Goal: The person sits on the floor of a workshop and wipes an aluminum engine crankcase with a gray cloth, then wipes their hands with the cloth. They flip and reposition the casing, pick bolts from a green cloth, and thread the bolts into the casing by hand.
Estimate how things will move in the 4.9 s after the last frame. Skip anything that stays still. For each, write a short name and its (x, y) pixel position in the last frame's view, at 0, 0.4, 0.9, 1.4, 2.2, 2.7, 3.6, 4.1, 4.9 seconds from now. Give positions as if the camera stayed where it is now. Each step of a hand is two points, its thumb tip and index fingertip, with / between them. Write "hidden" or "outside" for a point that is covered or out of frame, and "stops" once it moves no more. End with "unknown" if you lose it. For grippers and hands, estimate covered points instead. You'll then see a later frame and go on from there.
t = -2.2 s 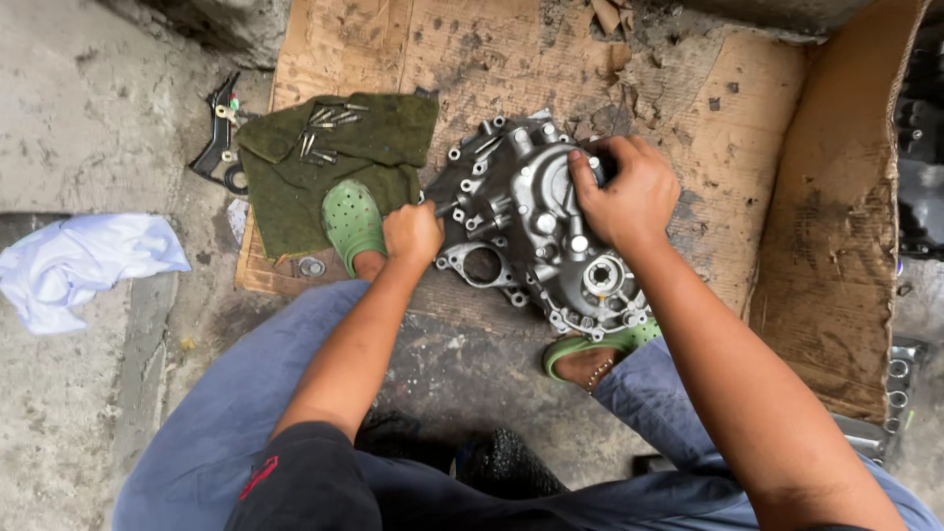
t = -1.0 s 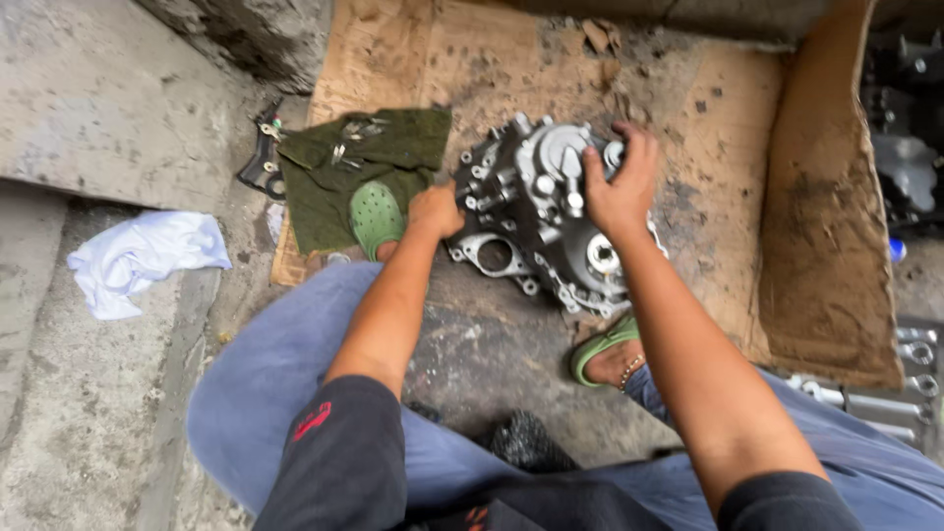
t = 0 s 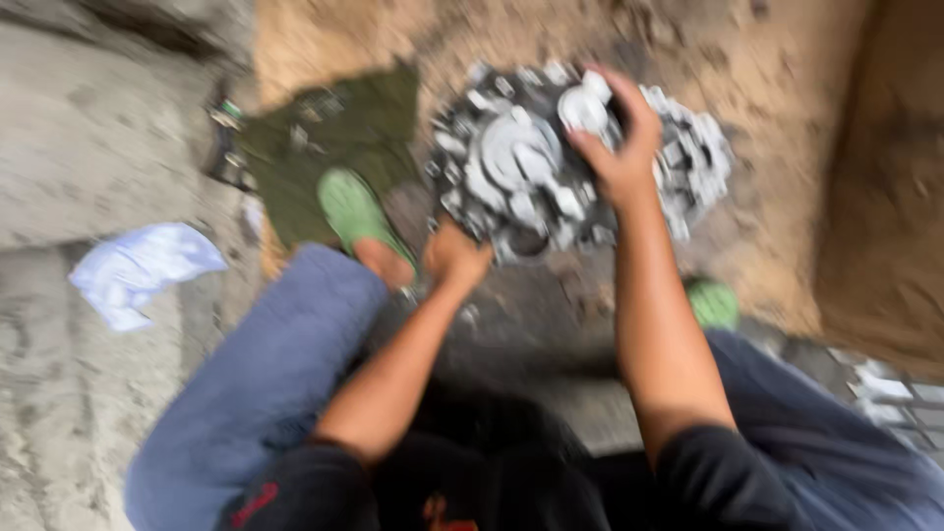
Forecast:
aluminum engine crankcase: (561, 165) (565, 163) (564, 167) (557, 192) (543, 184) stops
left hand: (487, 239)/(451, 215) (491, 227)/(462, 220) (496, 226)/(466, 220) (508, 255)/(474, 252) (389, 188)/(384, 190) (337, 153)/(289, 125) (343, 142)/(307, 120) (344, 144)/(318, 121) (339, 145)/(315, 148)
right hand: (565, 128)/(586, 68) (541, 93)/(555, 36) (546, 77)/(538, 38) (544, 104)/(520, 101) (518, 99)/(529, 70) (540, 120)/(547, 89) (538, 127)/(551, 99) (537, 129)/(553, 102) (531, 124)/(551, 98)

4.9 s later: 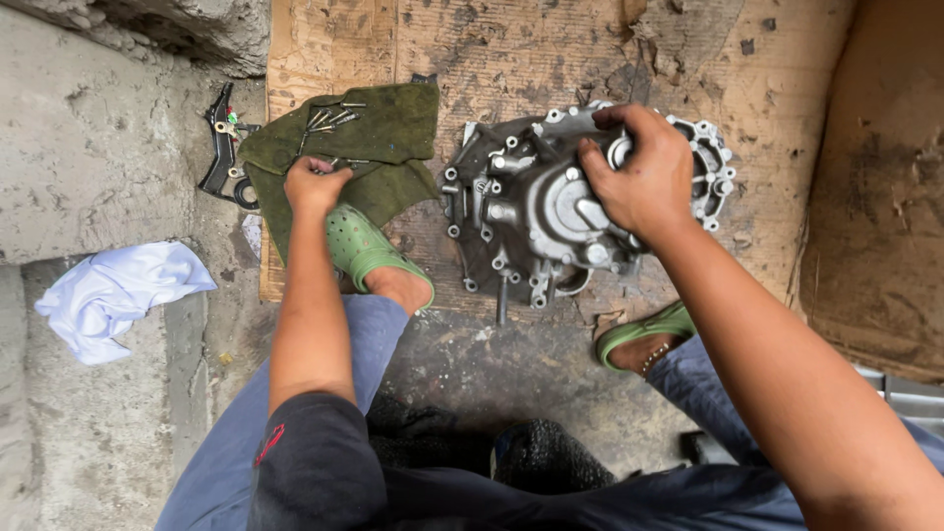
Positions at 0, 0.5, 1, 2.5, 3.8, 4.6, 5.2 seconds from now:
bunch of steel bolts: (325, 167) (418, 236) (528, 327) (539, 310) (515, 297) hidden hidden
left hand: (357, 158)/(330, 161) (412, 235)/(415, 235) (511, 317)/(514, 309) (507, 217)/(495, 220) (491, 236)/(479, 260) (523, 267)/(460, 229) (525, 266)/(463, 237)
right hand: (584, 142)/(603, 118) (698, 127)/(686, 101) (557, 325)/(541, 303) (526, 296)/(531, 280) (509, 289)/(512, 268) (540, 279)/(563, 281) (571, 255)/(585, 249)

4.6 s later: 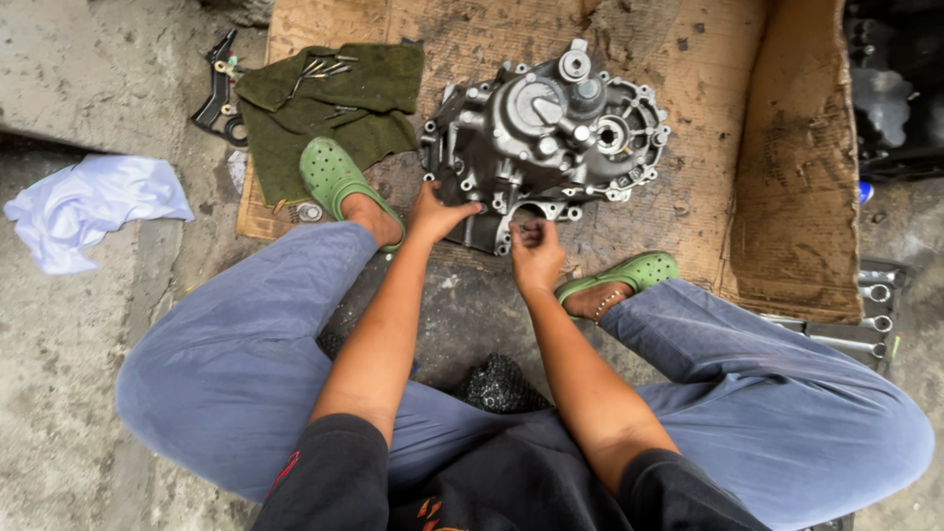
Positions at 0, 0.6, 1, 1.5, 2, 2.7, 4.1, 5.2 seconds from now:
left hand: (492, 201)/(438, 172) (494, 203)/(441, 182) (493, 203)/(442, 186) (494, 202)/(443, 188) (495, 200)/(445, 187) (493, 201)/(446, 189) (342, 108)/(346, 88) (296, 73)/(297, 83)
right hand: (507, 205)/(527, 208) (534, 182)/(546, 177) (530, 179)/(541, 176) (525, 171)/(536, 169) (535, 173)/(538, 173) (522, 172)/(535, 194) (527, 222)/(525, 235) (528, 233)/(526, 239)

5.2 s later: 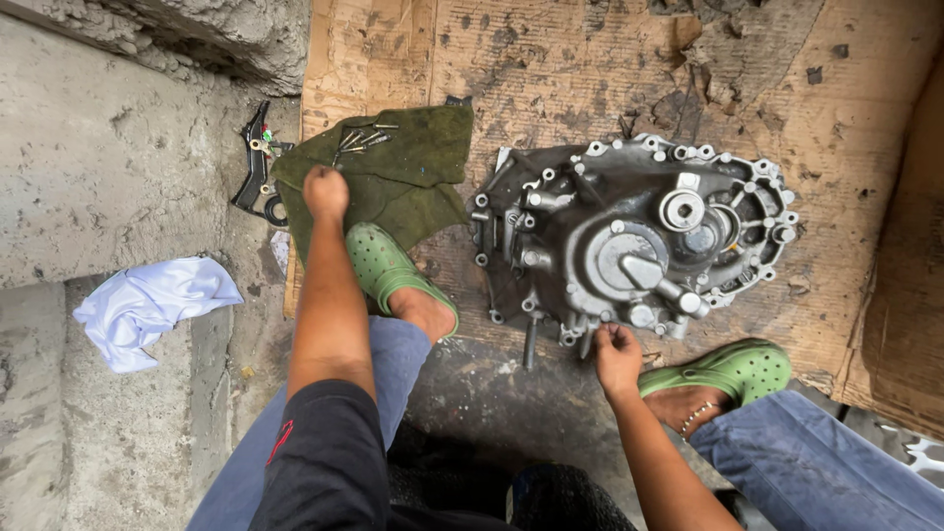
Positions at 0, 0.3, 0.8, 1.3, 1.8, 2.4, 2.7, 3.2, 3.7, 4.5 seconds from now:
bunch of steel bolts: hidden (319, 164) (310, 178) (333, 169) (336, 159) (623, 252) (826, 357) (763, 368) (679, 376) (724, 302)
steel bolt: hidden hidden hidden hidden hidden hidden hidden (791, 355) (673, 281) (703, 294)
left hand: (331, 146)/(333, 153) (332, 148)/(321, 161) (308, 170)/(301, 162) (336, 164)/(322, 160) (345, 132)/(343, 136) (632, 278)/(605, 253) (833, 381)/(780, 334) (770, 403)/(726, 354) (712, 410)/(667, 379) (794, 326)/(759, 329)
right hand: (597, 310)/(595, 316) (598, 316)/(592, 327) (602, 323)/(599, 322) (593, 320)/(592, 316) (610, 306)/(606, 319) (793, 324)/(850, 283) (849, 419)/(866, 365) (821, 372)/(834, 351) (675, 272)/(686, 263) (716, 287)/(727, 278)

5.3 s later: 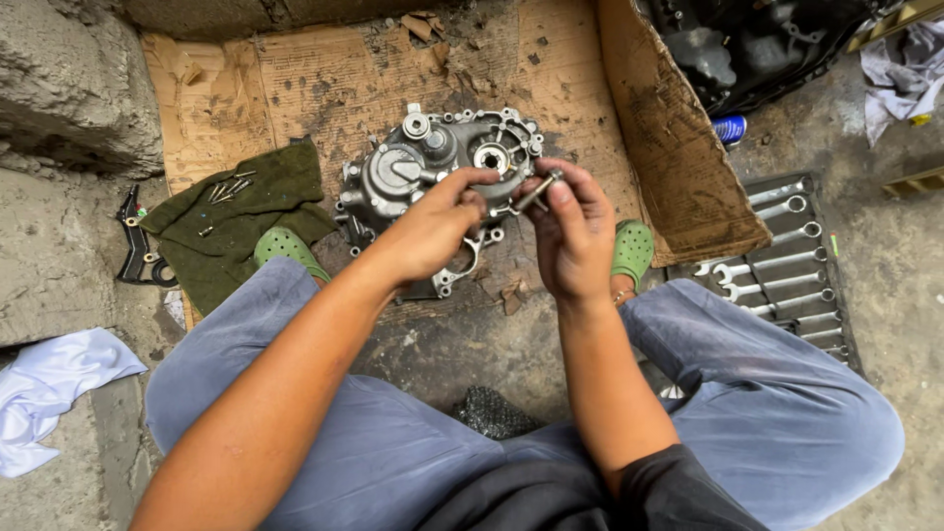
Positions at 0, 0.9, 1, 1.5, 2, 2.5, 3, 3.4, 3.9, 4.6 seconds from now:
bunch of steel bolts: (534, 193) (545, 223) (544, 225) (372, 164) (409, 195) (422, 190) (420, 190) (480, 197) (489, 193) (558, 180)
left hand: (477, 214)/(499, 183) (535, 250)/(527, 207) (529, 239)/(528, 214) (376, 174)/(385, 147) (415, 207)/(423, 182) (430, 202)/(438, 176) (424, 204)/(430, 178) (461, 216)/(459, 178) (473, 210)/(461, 181) (469, 195)/(464, 182)
right hand: (554, 188)/(543, 164) (567, 221)/(563, 161) (564, 220)/(559, 162) (560, 174)/(557, 159) (526, 204)/(536, 196) (523, 212)/(530, 202) (526, 221)/(527, 215) (512, 181)/(510, 176) (514, 196)/(515, 179) (557, 174)/(563, 168)

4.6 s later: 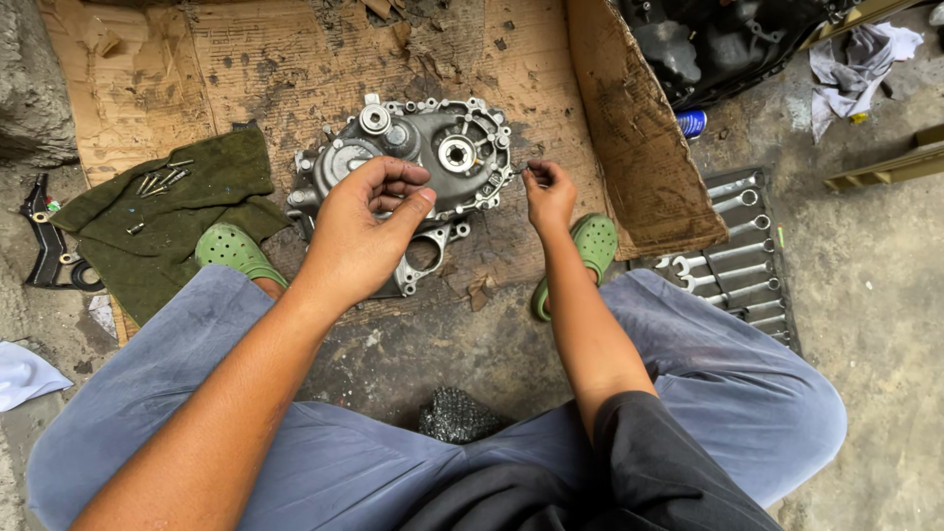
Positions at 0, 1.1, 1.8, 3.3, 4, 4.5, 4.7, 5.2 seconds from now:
bunch of steel bolts: (162, 180) (162, 180) (164, 177) (282, 143) (325, 158) (326, 120) (332, 121) (388, 140)
left hand: (430, 197)/(425, 182) (375, 151)/(412, 174) (151, 183)/(146, 173) (277, 151)/(281, 134) (279, 121)/(299, 61) (283, 140)/(282, 98) (288, 129)/(280, 100) (303, 213)/(299, 199)
right hand: (522, 166)/(528, 160) (503, 198)/(513, 159) (484, 232)/(507, 207) (447, 100)/(451, 87) (336, 103)/(306, 103) (339, 74)/(306, 77) (358, 75)/(324, 84) (387, 95)/(391, 126)

